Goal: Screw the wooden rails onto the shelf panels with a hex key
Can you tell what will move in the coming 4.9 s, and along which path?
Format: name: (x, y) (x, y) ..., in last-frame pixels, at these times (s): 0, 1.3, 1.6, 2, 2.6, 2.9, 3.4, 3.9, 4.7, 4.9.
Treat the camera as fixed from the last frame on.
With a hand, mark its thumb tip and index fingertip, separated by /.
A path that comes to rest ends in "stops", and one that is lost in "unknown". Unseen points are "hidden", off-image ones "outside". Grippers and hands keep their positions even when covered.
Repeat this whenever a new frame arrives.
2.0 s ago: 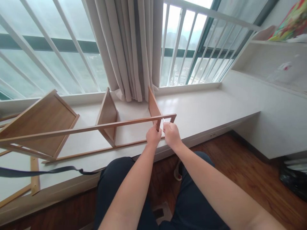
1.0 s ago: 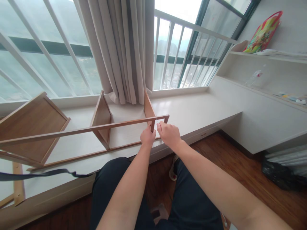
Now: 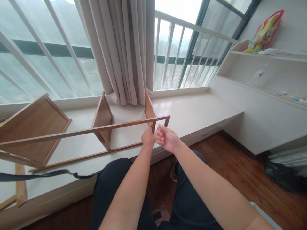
small metal hex key: (159, 124) (159, 124) (158, 123) (158, 123) (159, 124) (159, 124) (159, 124) (158, 129) (162, 154) (158, 160)
wooden shelf rack with rails and three panels: (98, 132) (98, 133) (98, 133) (98, 132) (98, 132) (98, 133) (98, 133) (98, 132) (105, 134) (105, 134)
left hand: (157, 129)/(153, 127) (156, 129)/(152, 129) (156, 129)/(153, 127) (156, 128)/(153, 128) (156, 131)/(153, 128) (156, 130)/(153, 127) (156, 130)/(153, 127) (155, 131)/(152, 128) (153, 142)/(145, 139) (146, 152)/(144, 149)
right hand: (157, 125)/(161, 131) (161, 121)/(157, 131) (159, 127)/(161, 132) (158, 125)/(160, 131) (162, 123)/(160, 132) (159, 124)/(158, 134) (160, 126)/(160, 132) (161, 132)/(162, 140) (164, 152)/(161, 156) (160, 157)/(156, 161)

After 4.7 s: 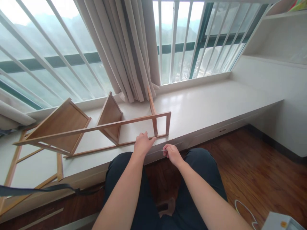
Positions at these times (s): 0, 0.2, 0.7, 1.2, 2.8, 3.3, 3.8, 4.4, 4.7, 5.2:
small metal hex key: (164, 150) (160, 156) hidden hidden hidden hidden hidden hidden hidden hidden
small metal screw: hidden hidden hidden hidden hidden hidden hidden hidden (137, 193) (158, 158)
left hand: (155, 137)/(148, 134) (147, 148)/(146, 144) (120, 195)/(125, 193) outside unknown
right hand: (166, 148)/(163, 152) (162, 153)/(158, 156) (146, 169)/(144, 173) (145, 176)/(142, 177) (146, 179)/(145, 183) (145, 177)/(145, 179) (151, 175)/(149, 179) (153, 181)/(152, 184) (149, 187)/(148, 184) (159, 160)/(157, 154)

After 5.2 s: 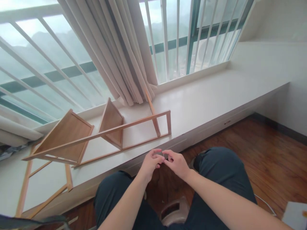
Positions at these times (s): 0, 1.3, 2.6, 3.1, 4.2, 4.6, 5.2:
wooden shelf rack with rails and three panels: (109, 132) (118, 129) (122, 130) (121, 131) stops
left hand: (165, 159)/(161, 151) (162, 130)/(158, 132) (163, 134)/(161, 139) stops
right hand: (165, 160)/(163, 154) (163, 137)/(160, 137) (164, 145)/(168, 148) (164, 144)/(166, 146) (163, 143)/(165, 147) stops

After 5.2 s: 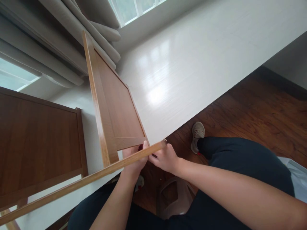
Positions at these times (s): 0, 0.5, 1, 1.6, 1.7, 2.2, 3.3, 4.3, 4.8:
small metal hex key: hidden hidden hidden hidden hidden hidden (154, 177) (152, 163) (153, 162)
wooden shelf rack with rails and three panels: (60, 157) (61, 159) (60, 154) (56, 155) (54, 157) (45, 160) stops
left hand: (145, 143)/(146, 147) (145, 143)/(144, 144) (144, 142)/(144, 145) (148, 139)/(143, 146) (150, 142)/(141, 148) (142, 170)/(145, 182) (155, 174)/(157, 175) (151, 159)/(154, 157) (153, 156)/(155, 156)
right hand: (148, 154)/(152, 156) (148, 155)/(149, 155) (148, 152)/(151, 155) (149, 152)/(152, 157) (149, 152)/(153, 158) (158, 166)/(151, 168) (155, 193)/(149, 188) (150, 173)/(153, 171) (149, 171)/(152, 169)

